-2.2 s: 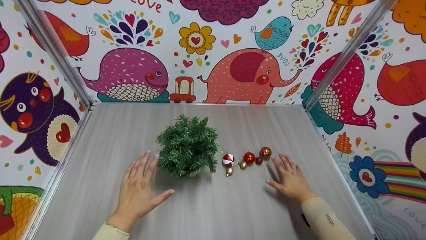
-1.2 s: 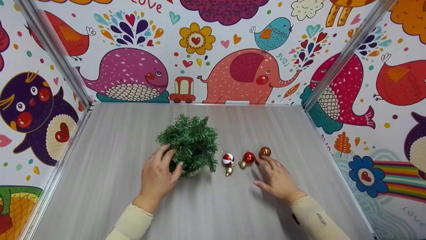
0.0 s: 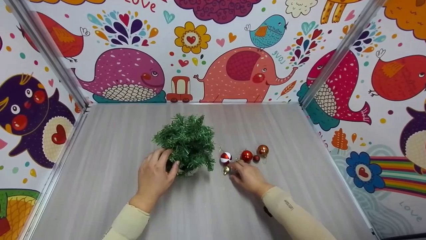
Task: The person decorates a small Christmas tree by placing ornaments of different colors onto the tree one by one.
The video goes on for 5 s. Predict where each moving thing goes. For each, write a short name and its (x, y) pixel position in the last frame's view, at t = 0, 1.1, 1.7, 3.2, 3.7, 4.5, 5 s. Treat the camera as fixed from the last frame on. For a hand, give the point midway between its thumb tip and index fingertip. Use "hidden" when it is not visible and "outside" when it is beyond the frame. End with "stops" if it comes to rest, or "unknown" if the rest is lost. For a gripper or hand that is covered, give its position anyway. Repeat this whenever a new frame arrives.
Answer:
small gold bauble: (226, 170) (228, 170) (225, 168) (214, 169) (212, 170) (209, 170) (208, 172)
left hand: (174, 159) (174, 159) (174, 159) (178, 160) (187, 165) (202, 177) (202, 176)
right hand: (229, 174) (229, 174) (225, 172) (215, 175) (213, 175) (209, 176) (208, 178)

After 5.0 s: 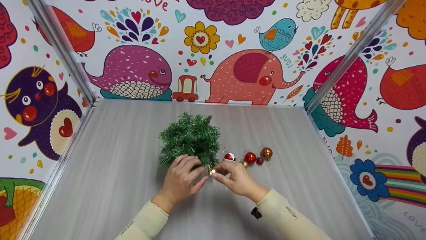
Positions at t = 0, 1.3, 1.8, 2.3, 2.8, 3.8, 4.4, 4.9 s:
small gold bauble: (212, 171) (212, 172) (211, 174) (204, 175) (205, 172) (208, 167) (207, 169) (207, 173)
left hand: (206, 175) (206, 174) (201, 169) (202, 168) (204, 168) (201, 160) (199, 162) (198, 166)
right hand: (212, 177) (212, 178) (212, 180) (211, 175) (205, 174) (211, 163) (212, 166) (211, 170)

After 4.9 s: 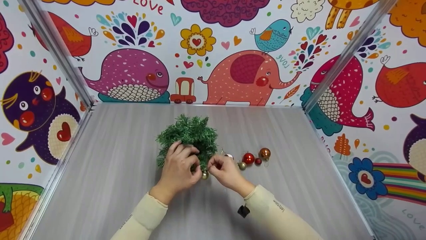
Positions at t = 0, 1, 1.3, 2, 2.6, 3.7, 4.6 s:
left hand: (196, 168) (196, 163) (195, 167) (196, 166) (197, 166) (181, 156) (180, 157)
right hand: (209, 171) (208, 167) (209, 169) (211, 168) (212, 168) (226, 170) (246, 170)

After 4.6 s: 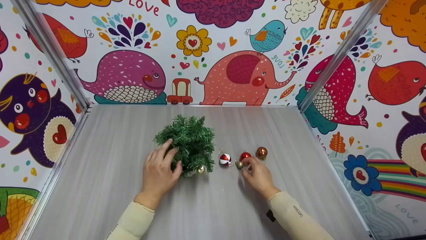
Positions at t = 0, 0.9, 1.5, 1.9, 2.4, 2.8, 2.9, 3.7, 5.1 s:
left hand: (178, 157) (179, 157) (176, 157) (173, 156) (169, 154) stops

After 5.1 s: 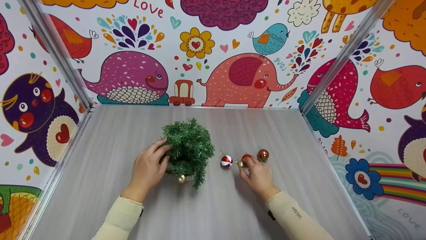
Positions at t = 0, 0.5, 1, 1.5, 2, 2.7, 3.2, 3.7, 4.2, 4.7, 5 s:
small gold bauble: (240, 164) (233, 163) (227, 162) (224, 162) (219, 164) (210, 164) (208, 166) (208, 168) (207, 170) stops
left hand: (170, 154) (170, 154) (169, 154) (170, 154) (172, 154) (198, 166) stops
right hand: (241, 168) (234, 166) (229, 166) (225, 166) (220, 168) (212, 168) (210, 169) (210, 172) (209, 173) (209, 172) (207, 170)

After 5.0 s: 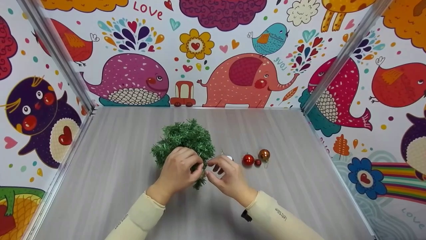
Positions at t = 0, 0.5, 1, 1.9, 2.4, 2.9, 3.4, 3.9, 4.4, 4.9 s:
small gold bauble: (206, 172) (204, 171) (206, 161) (207, 162) (206, 160) (207, 162) (210, 164) stops
left hand: (200, 166) (200, 168) (199, 161) (199, 160) (198, 158) (199, 160) (196, 161) (188, 164) (184, 165) (182, 165)
right hand: (207, 170) (207, 169) (209, 161) (210, 162) (210, 161) (212, 160) (214, 159) (218, 161) (224, 163) (232, 166)

